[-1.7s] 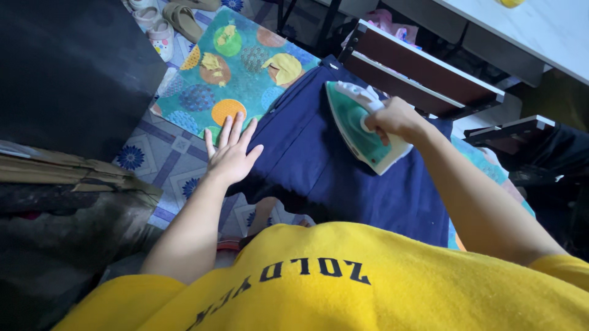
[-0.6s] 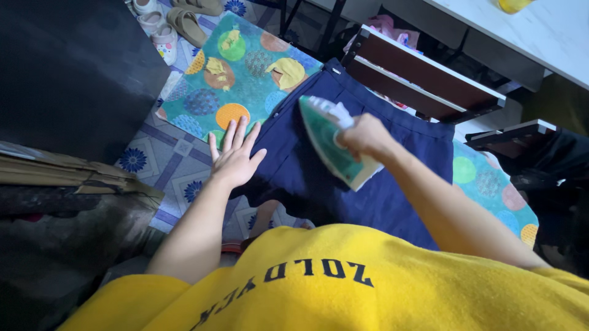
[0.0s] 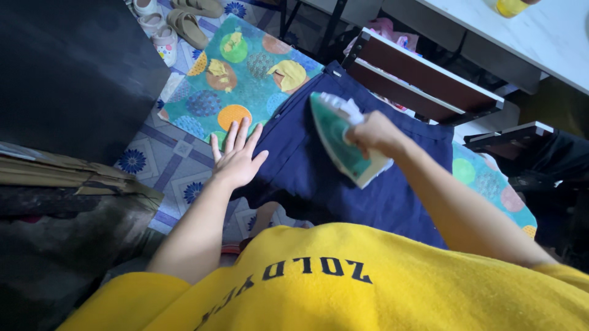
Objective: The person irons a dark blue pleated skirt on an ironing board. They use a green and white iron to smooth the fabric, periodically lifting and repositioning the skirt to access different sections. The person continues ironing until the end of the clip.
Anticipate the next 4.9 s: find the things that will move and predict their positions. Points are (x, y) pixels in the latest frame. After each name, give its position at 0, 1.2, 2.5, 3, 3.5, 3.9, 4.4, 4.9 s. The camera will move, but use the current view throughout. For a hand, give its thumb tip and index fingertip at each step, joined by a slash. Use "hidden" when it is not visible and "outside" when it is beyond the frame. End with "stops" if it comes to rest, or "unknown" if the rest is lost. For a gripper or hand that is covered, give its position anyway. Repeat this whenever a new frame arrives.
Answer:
green and white iron: (349, 138) (341, 150) (325, 155) (343, 128) (324, 152) (330, 145) (321, 166) (312, 164)
left hand: (265, 154)/(258, 125) (267, 160)/(260, 127) (264, 163)/(263, 133) (264, 163)/(263, 133) (264, 164)/(256, 131) (261, 163)/(250, 149) (261, 164)/(247, 159) (260, 163)/(247, 157)
right hand: (350, 138)/(355, 144) (345, 149)/(348, 152) (331, 157)/(334, 157) (347, 127)/(347, 128) (331, 155)/(332, 156) (332, 147)/(335, 154) (326, 174)/(331, 167) (317, 166)/(321, 164)

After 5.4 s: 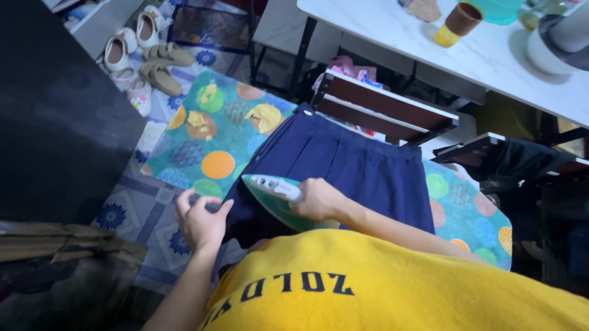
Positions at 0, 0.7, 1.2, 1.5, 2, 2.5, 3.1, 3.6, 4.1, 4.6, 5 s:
green and white iron: (287, 201) (283, 210) (280, 212) (280, 209) (288, 202) (287, 210) (287, 207) (296, 188) (293, 209) (297, 193) (293, 208)
left hand: (230, 204)/(219, 207) (225, 216)/(220, 211) (221, 218)/(216, 214) (221, 218)/(216, 214) (221, 219)/(215, 215) (219, 221)/(213, 218) (219, 219)/(214, 217) (219, 220)/(214, 215) stops
right hand: (293, 207)/(297, 200) (291, 218)/(287, 208) (290, 217)/(287, 209) (289, 214)/(286, 206) (294, 208)/(295, 205) (297, 219)/(292, 211) (296, 215)/(292, 207) (300, 190)/(301, 186) (304, 219)/(301, 211) (301, 196)/(301, 191) (299, 214)/(297, 205)

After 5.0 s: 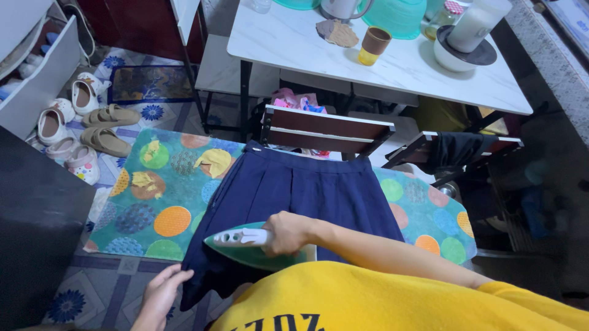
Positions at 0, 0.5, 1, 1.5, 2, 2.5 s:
green and white iron: (260, 246) (291, 210) (293, 200) (293, 217) (288, 196) (294, 233)
left hand: (190, 271)/(184, 266) (205, 260)/(189, 275) (206, 258)/(185, 268) (204, 257)/(190, 275) stops
right hand: (266, 250)/(263, 241) (295, 210)/(294, 204) (299, 202)/(300, 203) (298, 219)/(297, 212) (295, 195)/(295, 194) (302, 236)/(300, 229)

